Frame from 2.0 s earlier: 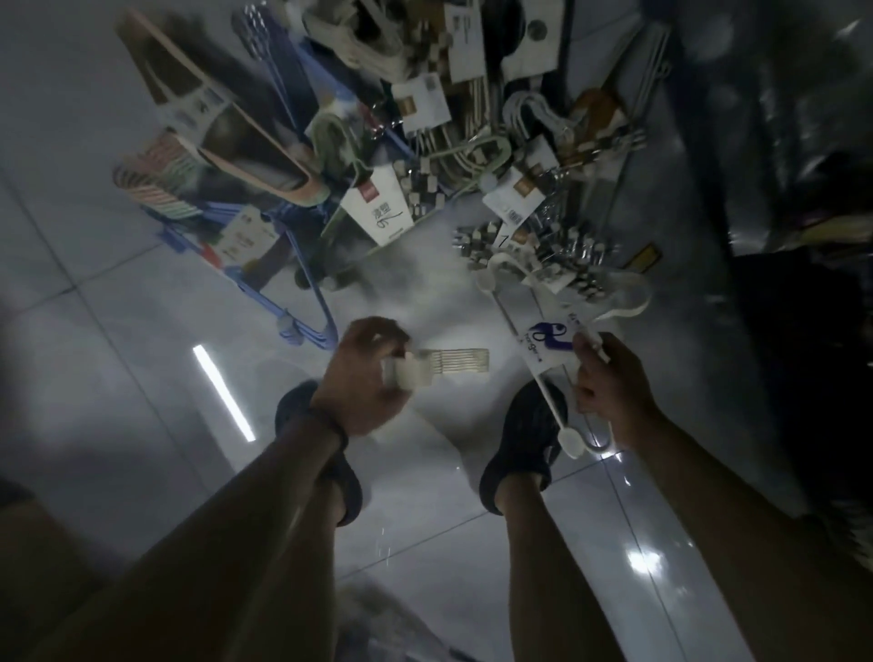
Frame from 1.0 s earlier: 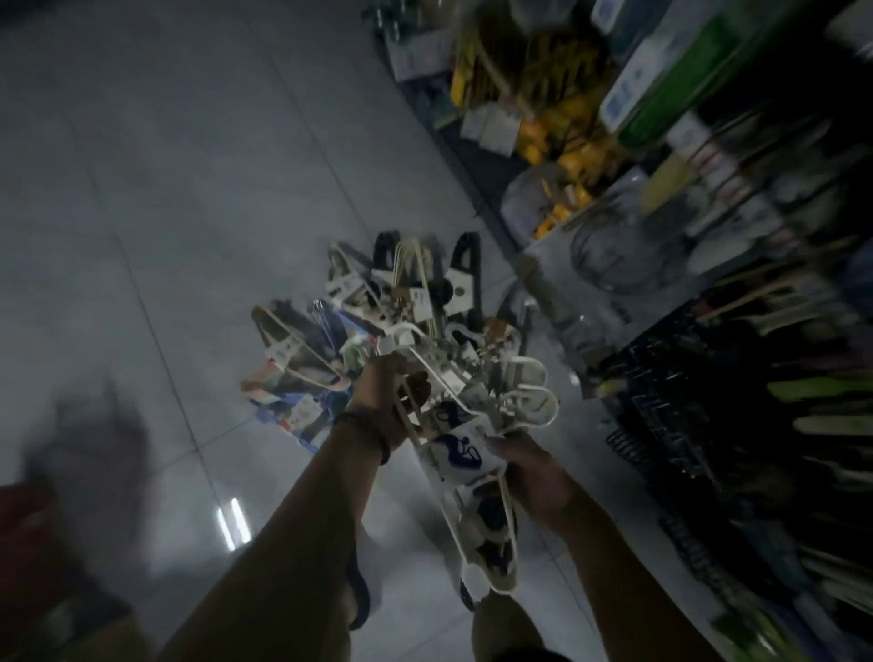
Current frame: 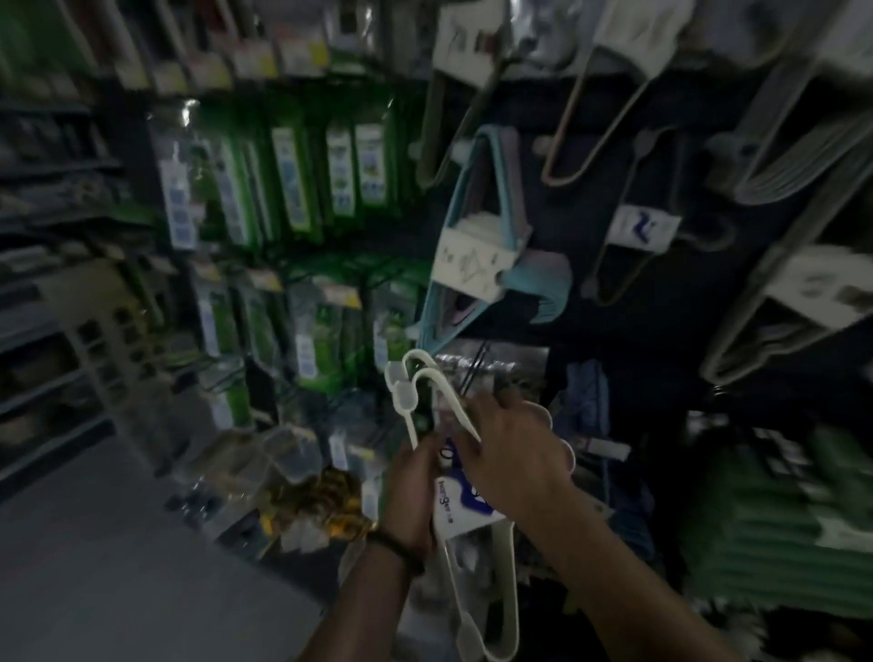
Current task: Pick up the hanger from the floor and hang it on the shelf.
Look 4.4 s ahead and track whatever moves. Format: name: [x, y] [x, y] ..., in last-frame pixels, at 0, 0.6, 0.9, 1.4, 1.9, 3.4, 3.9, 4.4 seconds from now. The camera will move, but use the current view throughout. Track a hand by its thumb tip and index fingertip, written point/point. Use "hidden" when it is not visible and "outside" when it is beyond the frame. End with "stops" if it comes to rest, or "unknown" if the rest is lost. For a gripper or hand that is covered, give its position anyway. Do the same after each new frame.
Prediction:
white hanger pack with blue logo: [471, 501] [622, 386] [690, 300] [656, 233] [661, 218] hidden hidden hidden
white hanger pack with blue logo: [442, 471] [526, 377] [544, 316] [565, 291] [574, 289] [657, 225] hidden hidden
left hand: [452, 423]/[464, 436] [517, 312]/[525, 324] [554, 248]/[569, 228] [576, 210]/[610, 200] [580, 204]/[598, 222] [620, 276]/[609, 280] [469, 556]/[445, 577] outside
right hand: [455, 424]/[472, 400] [643, 293]/[654, 313] [719, 202]/[723, 224] [692, 184]/[698, 178] [686, 183]/[689, 190] [713, 188]/[711, 193] [471, 485]/[481, 492] outside

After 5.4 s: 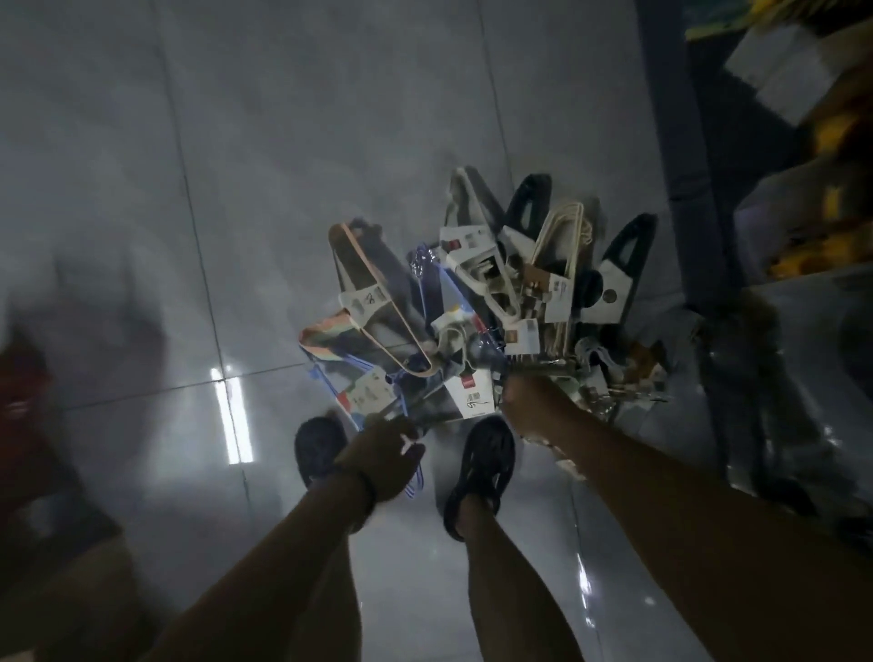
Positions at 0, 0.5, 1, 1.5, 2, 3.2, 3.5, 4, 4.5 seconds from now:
pink and mint hanger pack: [364, 302] [366, 305] [362, 282] [407, 335] [387, 334] [351, 347] [349, 330] [341, 325] [370, 344]
beige hanger pack with red logo: [469, 246] [469, 246] [469, 246] [469, 246] [470, 250] [392, 298] [382, 337] [389, 325] [386, 370]
left hand: [420, 444]/[414, 439] [366, 403]/[341, 398] [370, 402]/[369, 413] [388, 326]/[416, 346] [379, 351]/[383, 352] [362, 293]/[393, 304] [351, 331]/[361, 335] [354, 334]/[355, 305] [357, 342]/[369, 356]
right hand: [507, 404]/[509, 409] [415, 376]/[414, 363] [404, 321]/[409, 323] [436, 402]/[445, 374] [500, 316]/[514, 305] [430, 376]/[424, 384] [410, 328]/[413, 338] [381, 281]/[382, 313] [378, 332]/[398, 357]

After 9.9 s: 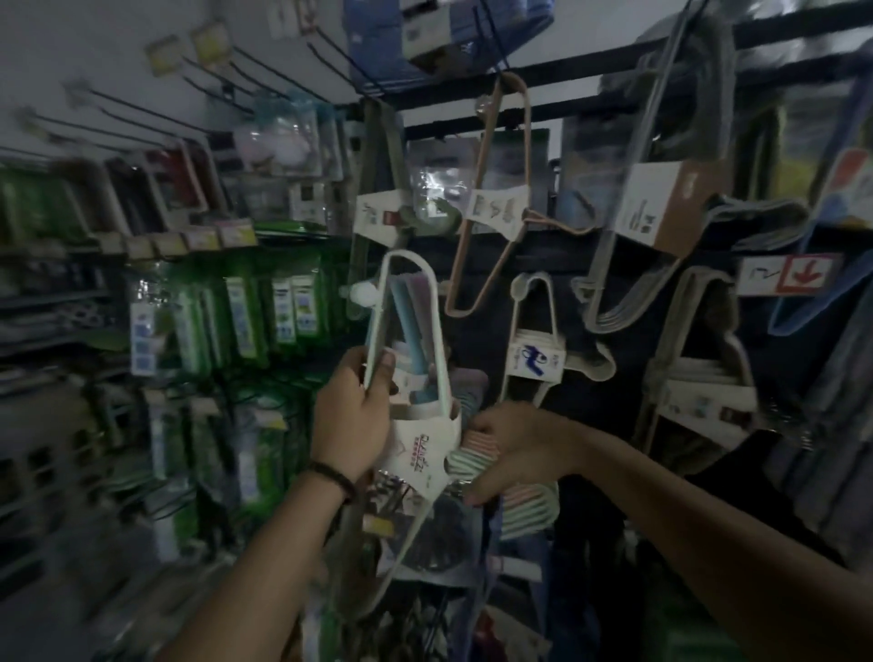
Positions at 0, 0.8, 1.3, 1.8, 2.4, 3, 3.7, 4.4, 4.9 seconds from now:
pink and mint hanger pack: [420, 450] [294, 347] [457, 201] [463, 170] [491, 204] [460, 198] hidden hidden hidden
left hand: [392, 353]/[394, 365] [324, 276]/[333, 278] [438, 153]/[412, 136] [449, 166]/[437, 104] [476, 242]/[475, 179] [330, 300]/[329, 285] outside outside outside
right hand: [464, 499]/[469, 460] [329, 283]/[359, 247] [484, 133]/[487, 131] [495, 69]/[505, 34] [505, 151]/[522, 127] [363, 236]/[377, 246] outside outside outside

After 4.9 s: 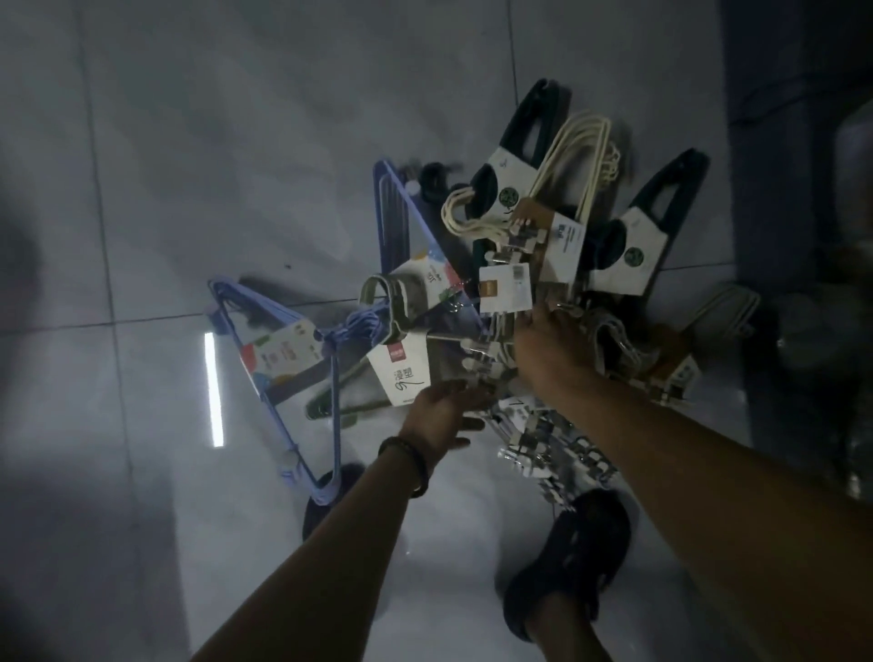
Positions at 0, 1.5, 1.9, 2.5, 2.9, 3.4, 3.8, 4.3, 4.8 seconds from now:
green hanger pack: [401, 369] [462, 402] [523, 298] [478, 337] stops
blue hanger pack: [284, 354] [284, 354] [274, 355] [251, 398] [277, 400] [275, 404] [245, 326] [271, 273] [302, 319]
blue hanger pack: [428, 278] [428, 278] [428, 278] [428, 278] [418, 301] [432, 301] [422, 266] [416, 197] [418, 181]
metal clip hanger pack: [505, 291] [552, 383] [552, 383] [552, 383] [552, 383] hidden hidden hidden hidden
left hand: [485, 391]/[488, 390] [337, 454]/[283, 443] [308, 422]/[305, 440] [303, 465]/[307, 477] [295, 442]/[306, 453] [314, 450]/[309, 454] [260, 389]/[248, 361] [298, 325]/[267, 323] [349, 299]/[326, 266]
right hand: [533, 350]/[529, 320] [605, 528]/[592, 488] [538, 429]/[545, 414] [357, 382]/[372, 375] [413, 363]/[426, 359] [420, 367]/[422, 342] [389, 320]/[398, 325] [369, 260]/[391, 257] [388, 269]/[396, 233]

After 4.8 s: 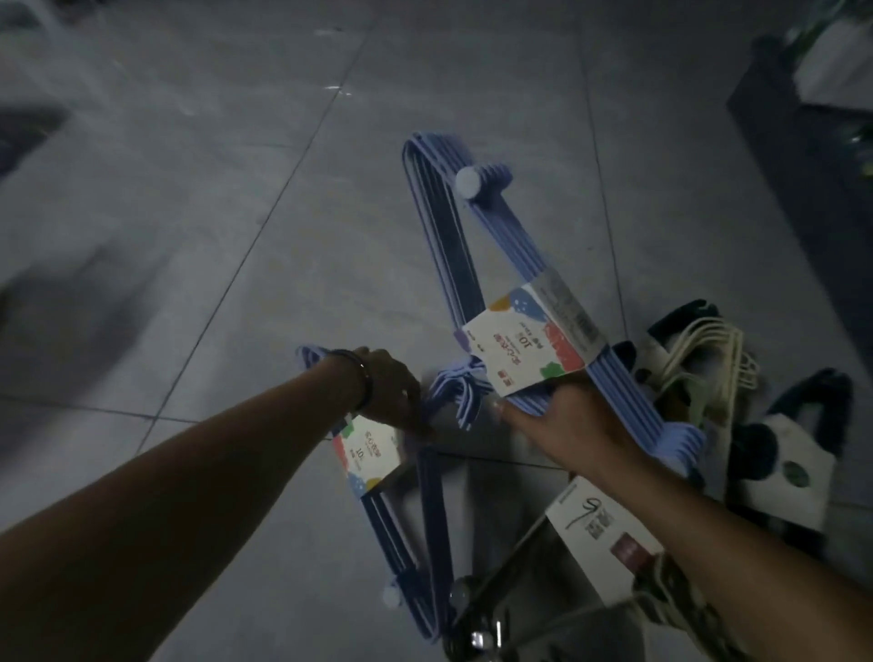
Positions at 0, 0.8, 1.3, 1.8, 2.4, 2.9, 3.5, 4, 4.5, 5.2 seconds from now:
blue hanger pack: [371, 450] [395, 461] [397, 477] [420, 455] [275, 467] [315, 506] [308, 500] [317, 509] [304, 507] hidden
blue hanger pack: [532, 334] [540, 321] [519, 341] [537, 385] [511, 366] [499, 348] [383, 396] [347, 454] [327, 449] [226, 115]
left hand: [434, 439]/[410, 402] [413, 362]/[386, 370] [419, 371]/[410, 386] [384, 374]/[370, 383] [328, 335]/[334, 347] [383, 411]/[416, 438] [297, 366]/[340, 387] [293, 434]/[290, 447] [320, 466]/[333, 469] [32, 455]/[39, 79]
right hand: [497, 406]/[511, 371] [476, 342]/[514, 370] [453, 362]/[480, 368] [466, 370]/[450, 412] [454, 389]/[477, 394] [493, 376]/[511, 364] [423, 448]/[441, 472] [371, 509]/[382, 491] [325, 517]/[322, 517] unknown

